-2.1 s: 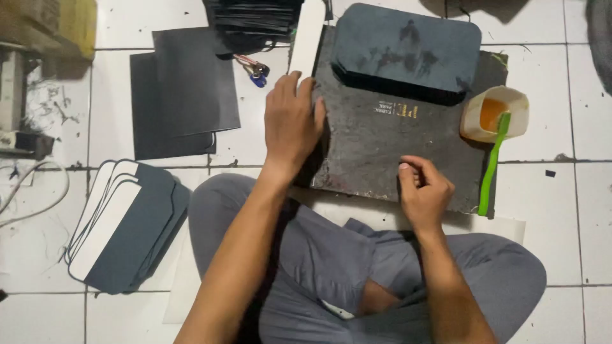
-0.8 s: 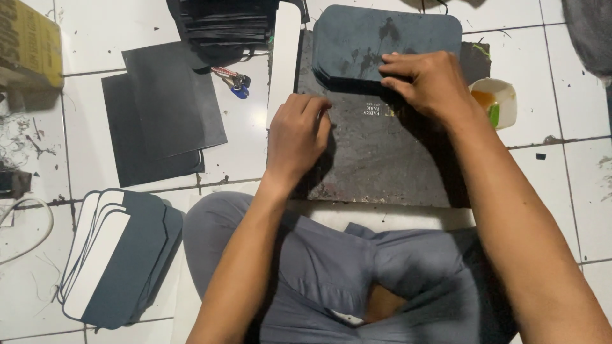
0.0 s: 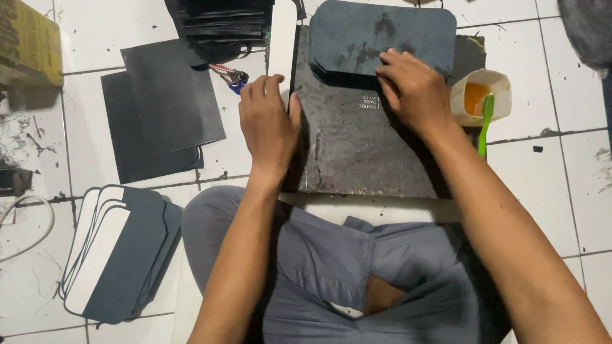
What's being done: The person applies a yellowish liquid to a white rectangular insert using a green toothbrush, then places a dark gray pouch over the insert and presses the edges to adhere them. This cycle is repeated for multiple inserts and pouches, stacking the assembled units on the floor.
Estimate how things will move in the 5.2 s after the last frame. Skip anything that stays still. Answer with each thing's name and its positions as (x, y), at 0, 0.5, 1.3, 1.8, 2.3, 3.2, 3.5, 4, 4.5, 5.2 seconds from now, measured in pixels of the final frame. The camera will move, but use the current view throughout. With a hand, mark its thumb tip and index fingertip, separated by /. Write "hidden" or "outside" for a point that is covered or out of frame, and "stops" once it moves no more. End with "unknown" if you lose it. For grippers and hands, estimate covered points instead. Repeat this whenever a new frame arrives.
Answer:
green toothbrush: (483, 139) (483, 139) (483, 139) (496, 136) outside (552, 112) (529, 148) (569, 138) (532, 149) (437, 169)
white strip insert with rounded corners: (282, 52) (285, 53) (383, 146) (395, 142) (401, 141) (393, 142) (394, 143) (391, 144) stops
left hand: (293, 97)/(281, 77) (286, 99)/(264, 73) (361, 160)/(365, 129) (370, 155)/(368, 138) (372, 155)/(371, 138) (370, 153)/(370, 141) (374, 155)/(373, 139) (371, 157)/(372, 144) (370, 158)/(372, 144) (364, 162)/(365, 143)
right hand: (384, 78)/(380, 70) (396, 165)/(393, 155) (398, 136)/(387, 131) (491, 171)/(501, 149) outside (587, 129)/(582, 114) (554, 168)/(552, 153) (584, 171)/(582, 154) (553, 180)/(541, 164) (448, 186)/(445, 175)

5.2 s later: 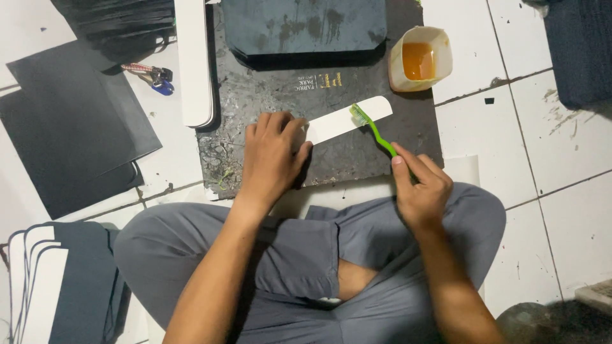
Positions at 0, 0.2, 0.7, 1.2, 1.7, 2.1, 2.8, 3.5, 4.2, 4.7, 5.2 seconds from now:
green toothbrush: (382, 141) (378, 142) (381, 140) (401, 130) (387, 129) (400, 131) (354, 151) (373, 141) (452, 95) (447, 72) (466, 94)
left hand: (308, 145)/(304, 124) (309, 147)/(304, 126) (308, 147)/(304, 126) (306, 147)/(303, 124) (306, 147)/(304, 125) (304, 146)/(302, 124) (303, 146)/(302, 125) (264, 128)/(282, 108) (274, 126)/(281, 111) (280, 124)/(286, 110) (282, 121)/(287, 109)
right hand: (395, 158)/(391, 145) (394, 158)/(391, 146) (398, 157)/(395, 144) (415, 150)/(414, 138) (398, 153)/(398, 140) (414, 152)/(413, 140) (372, 171)/(368, 160) (385, 159)/(386, 148) (467, 115)/(469, 102) (464, 77)/(465, 65) (490, 109)/(489, 97)

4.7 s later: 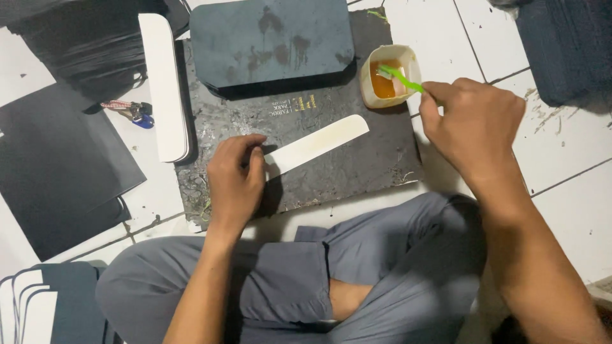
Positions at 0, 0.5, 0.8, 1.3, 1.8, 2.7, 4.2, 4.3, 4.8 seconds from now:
green toothbrush: (417, 87) (436, 109) (418, 134) (465, 117) (401, 132) (305, 179) (296, 196) (311, 187) (338, 170)
left hand: (256, 152)/(261, 139) (258, 150)/(262, 137) (256, 150)/(261, 138) (254, 151)/(260, 139) (254, 152)/(258, 140) (222, 141)/(231, 132) (180, 133)/(182, 121) stops
right hand: (434, 91)/(434, 79) (462, 122)/(459, 110) (441, 152)/(441, 136) (489, 148)/(467, 135) (423, 158)/(413, 146) (320, 206)/(314, 190) (320, 211)/(308, 199) (335, 202)/(325, 192) (361, 184)/(356, 180)

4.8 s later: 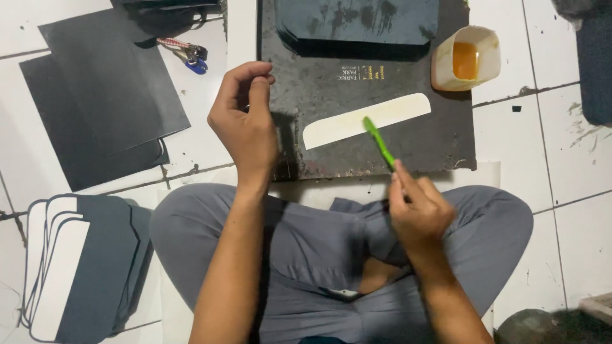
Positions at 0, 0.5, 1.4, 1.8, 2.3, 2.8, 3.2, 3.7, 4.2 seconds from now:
green toothbrush: (385, 152) (334, 161) (379, 158) (358, 169) (424, 148) (426, 132) (437, 144) (393, 143) (410, 135)
left hand: (262, 81)/(269, 68) (268, 83)/(277, 71) (279, 88)/(290, 78) (281, 90)/(294, 81) (292, 97)/(303, 88) (297, 100)/(309, 92) (297, 99)/(309, 94) stops
right hand: (406, 169)/(402, 164) (347, 183)/(344, 169) (392, 183)/(391, 169) (370, 194)/(366, 179) (432, 169)/(434, 157) (435, 152)/(435, 140) (444, 167)/(446, 154) (400, 164)/(399, 153) (416, 159)/(416, 144)

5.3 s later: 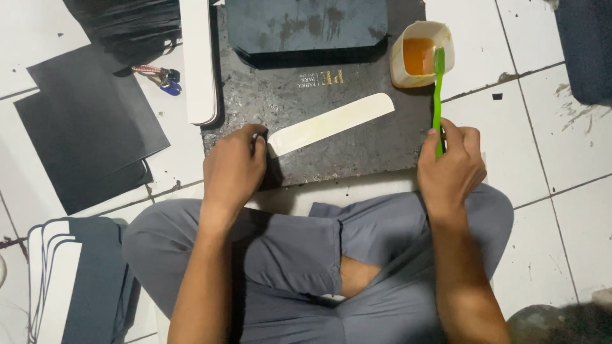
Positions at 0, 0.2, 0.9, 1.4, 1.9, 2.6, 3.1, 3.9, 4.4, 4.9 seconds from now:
white strip insert with rounded corners: (331, 123) (331, 123) (333, 121) (335, 121) (332, 120) (267, 34) (226, 23) (228, 27) (240, 29) (270, 39)
stained dark gray pouch panel: (307, 13) (307, 13) (307, 13) (307, 13) (307, 13) (307, 13) (304, 11) (325, 135) (319, 133) (317, 134)
left hand: (259, 142)/(264, 135) (256, 143)/(267, 142) (262, 142)/(273, 146) (268, 136)/(275, 145) (270, 140)/(265, 130) (227, 99)/(214, 98) (200, 93)/(189, 91) (198, 94)/(187, 98) (207, 99)/(196, 103) (229, 108)/(218, 107)
right hand: (437, 131)/(442, 123) (440, 128)/(443, 115) (394, 128)/(400, 105) (392, 128)/(399, 104) (391, 130)/(396, 106) (336, 85)/(336, 73) (321, 50)/(314, 40) (342, 166)/(339, 163) (332, 165)/(330, 164) (331, 167)/(329, 166)

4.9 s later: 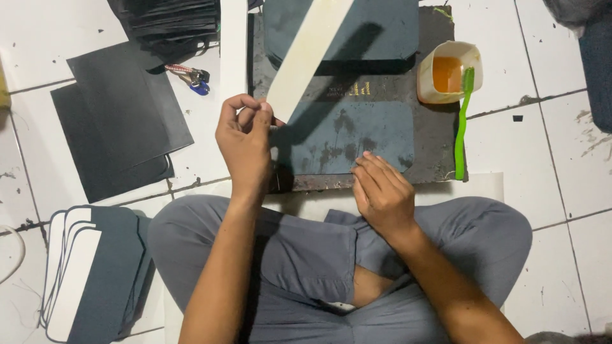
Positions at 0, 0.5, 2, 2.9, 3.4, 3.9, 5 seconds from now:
white strip insert with rounded corners: (312, 44) (375, 73) (368, 100) (347, 124) stops
left hand: (267, 106)/(257, 105) (335, 140)/(323, 132) (330, 136)/(318, 106) (278, 127)/(281, 135) (278, 133)/(280, 144) stops
right hand: (356, 170)/(355, 169) (350, 162)/(357, 152) (444, 131)/(453, 132) (421, 131)/(422, 135) (411, 132)/(409, 137) (413, 127)/(411, 132) (413, 129)/(412, 131)

